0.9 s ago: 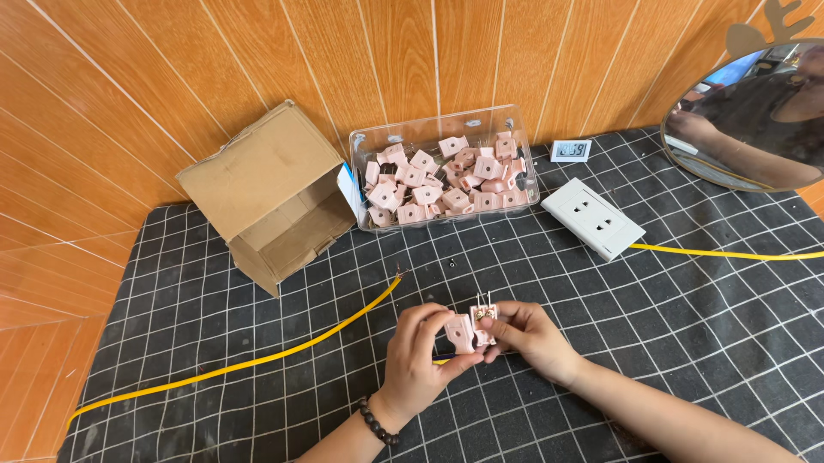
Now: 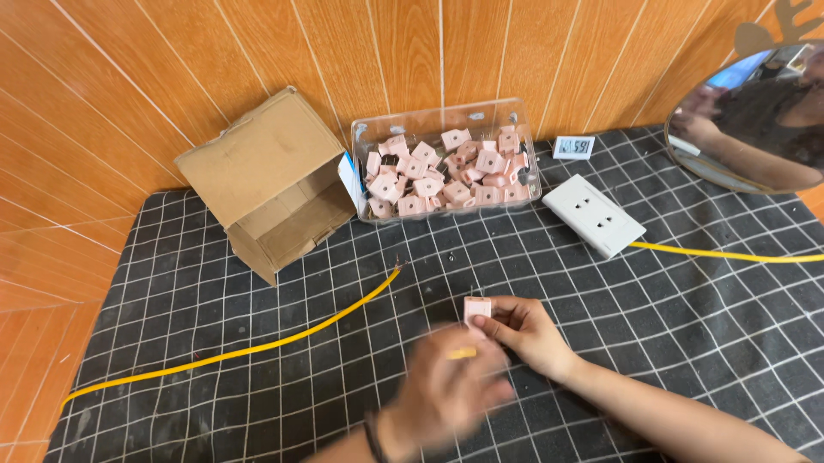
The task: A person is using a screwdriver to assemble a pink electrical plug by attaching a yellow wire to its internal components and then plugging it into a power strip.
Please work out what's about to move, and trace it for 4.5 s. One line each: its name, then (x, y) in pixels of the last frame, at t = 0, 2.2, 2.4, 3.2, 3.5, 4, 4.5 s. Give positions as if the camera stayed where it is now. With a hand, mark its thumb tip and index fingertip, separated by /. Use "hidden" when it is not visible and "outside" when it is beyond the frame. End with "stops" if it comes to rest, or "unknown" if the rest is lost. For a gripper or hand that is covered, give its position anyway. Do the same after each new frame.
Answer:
pink electrical plug: (478, 313) (493, 272) (494, 273) (498, 272) stops
right hand: (478, 326)/(464, 308) (493, 275)/(484, 267) (493, 276)/(484, 269) (496, 274)/(487, 269) (500, 269)/(494, 272) (499, 268)/(495, 269) (495, 275)/(491, 266)

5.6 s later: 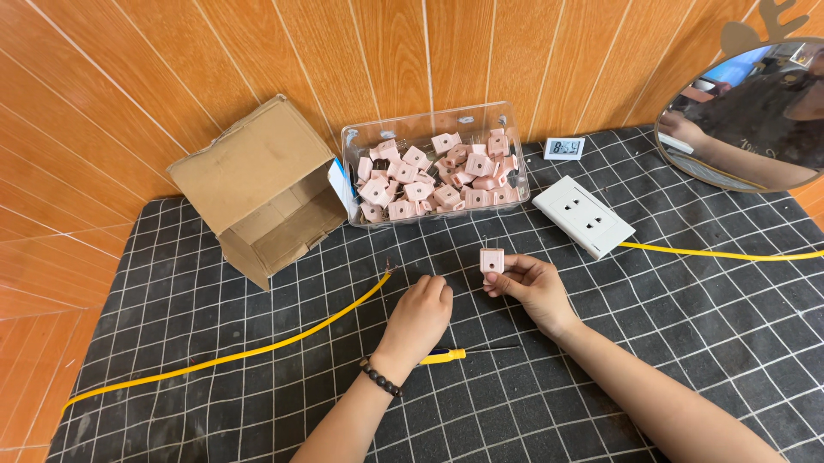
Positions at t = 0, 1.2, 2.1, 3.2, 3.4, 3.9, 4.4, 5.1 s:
pink electrical plug: (492, 264) (478, 279) (471, 287) (441, 274) (449, 280) (469, 293) (467, 292) (484, 272)
left hand: (436, 302)/(443, 295) (468, 291)/(473, 285) (476, 298)/(470, 272) (445, 277)/(443, 261) (453, 283)/(451, 266) (473, 300)/(472, 276) (470, 297)/(471, 274) (445, 381)/(460, 342)
right hand: (487, 277)/(486, 263) (471, 298)/(471, 277) (470, 305)/(466, 282) (485, 289)/(483, 282) (484, 287)/(485, 283) (479, 278)/(473, 286) (481, 287)/(466, 291) (488, 279)/(479, 273)

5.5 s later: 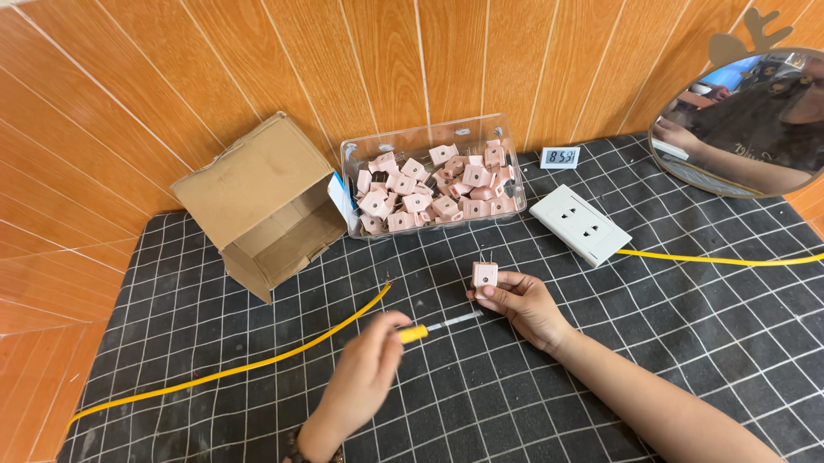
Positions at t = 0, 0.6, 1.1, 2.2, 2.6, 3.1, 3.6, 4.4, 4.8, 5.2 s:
yellow-handled screwdriver: (416, 333) (434, 335) (431, 330) (427, 321) stops
left hand: (400, 342)/(412, 326) (442, 346)/(432, 332) (434, 339)/(433, 331) (428, 329)/(429, 311) (429, 329)/(431, 313) (427, 331)/(425, 308) (426, 329)/(432, 315) (431, 334)/(428, 311) (431, 333)/(432, 315) (428, 333)/(434, 318)
right hand: (487, 291)/(480, 278) (484, 296)/(481, 283) (483, 299)/(482, 284) (482, 297)/(489, 286) stops

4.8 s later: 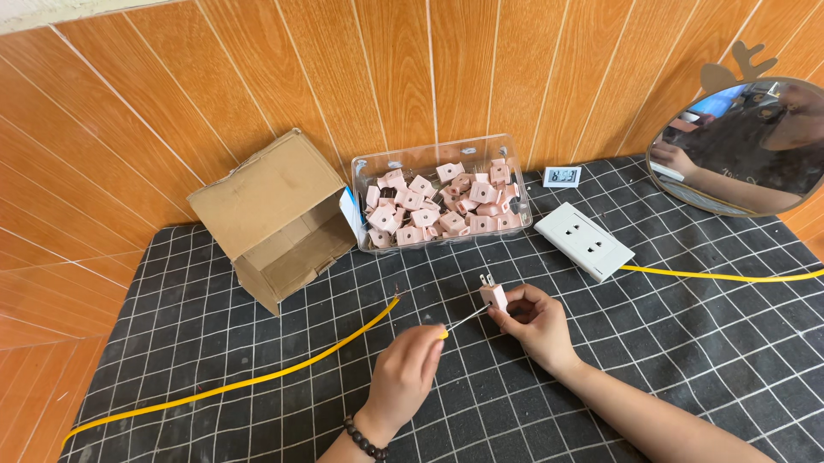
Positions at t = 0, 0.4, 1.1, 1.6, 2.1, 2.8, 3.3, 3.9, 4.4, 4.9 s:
pink electrical plug: (493, 297) (495, 297) (499, 302) (497, 303) (498, 307) (497, 315) (494, 307) (489, 338) (376, 300) (325, 227)
yellow-handled screwdriver: (440, 336) (438, 333) (436, 339) (438, 339) (446, 346) (454, 348) (447, 339) (431, 346) stops
left hand: (441, 346)/(443, 328) (438, 346)/(445, 331) (430, 334)/(443, 328) (434, 336)/(451, 328) (449, 355)/(452, 337) (453, 357)/(466, 345) (447, 349)/(448, 337) (455, 356)/(447, 327) (372, 310)/(362, 295) (321, 232)/(315, 223)
right hand: (492, 311)/(499, 305) (492, 312)/(500, 305) (496, 315)/(504, 306) (496, 314)/(505, 307) (494, 318)/(504, 316) (492, 325)/(504, 323) (491, 317)/(496, 307) (482, 350)/(481, 332) (470, 352)/(466, 344) (468, 354)/(464, 354)

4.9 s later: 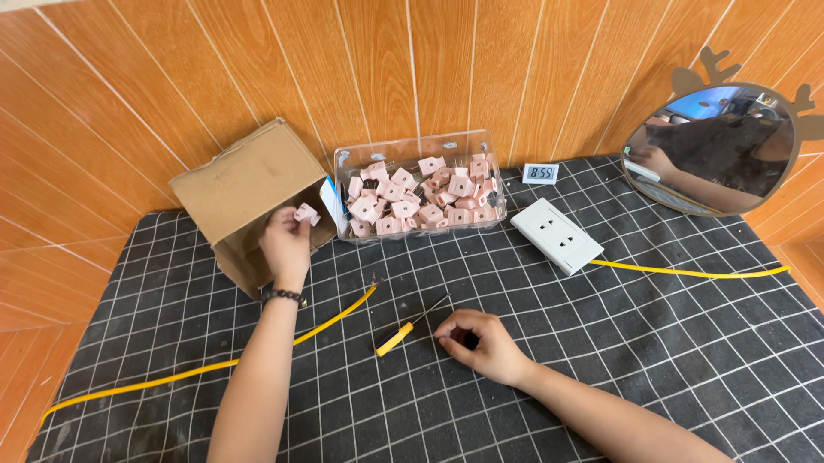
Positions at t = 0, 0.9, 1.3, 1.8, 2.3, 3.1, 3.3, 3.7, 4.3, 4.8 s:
brown cardboard box: (255, 208) (255, 208) (255, 208) (246, 216) (245, 223) (242, 221) (242, 223) (232, 227) (218, 235) (224, 233)
left hand: (304, 220)/(299, 212) (321, 226)/(321, 216) (228, 265)/(207, 241) (190, 259)/(170, 243) (176, 265)/(149, 240) (313, 204)/(329, 183) (316, 200)/(337, 178) (314, 190)/(340, 166) (313, 212)/(304, 195) (316, 202)/(312, 206)

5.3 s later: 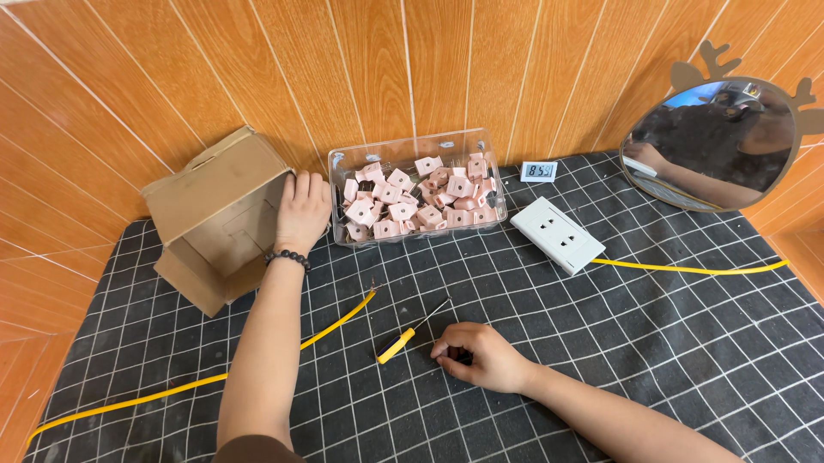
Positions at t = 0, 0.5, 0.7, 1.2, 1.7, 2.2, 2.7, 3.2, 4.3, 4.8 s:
pink electrical plug: (360, 212) (360, 212) (360, 212) (367, 211) (487, 352) (473, 300) (477, 299) (482, 294) (470, 301) (469, 301)
left hand: (317, 188)/(319, 192) (319, 191)/(329, 191) (353, 211)/(358, 191) (354, 210)/(367, 199) (460, 350)/(483, 338) (412, 347)/(414, 320) (408, 341)/(405, 318) (419, 356)/(418, 333) (408, 340)/(415, 327) (404, 342)/(414, 327)
right hand: (439, 360)/(434, 359) (439, 362)/(434, 360) (439, 363)/(434, 362) (441, 361)/(437, 362) (472, 307)/(458, 327) (483, 293)/(465, 274) (474, 311)/(463, 277) (477, 303)/(468, 282) (481, 294)/(456, 285) (478, 301)/(459, 288)

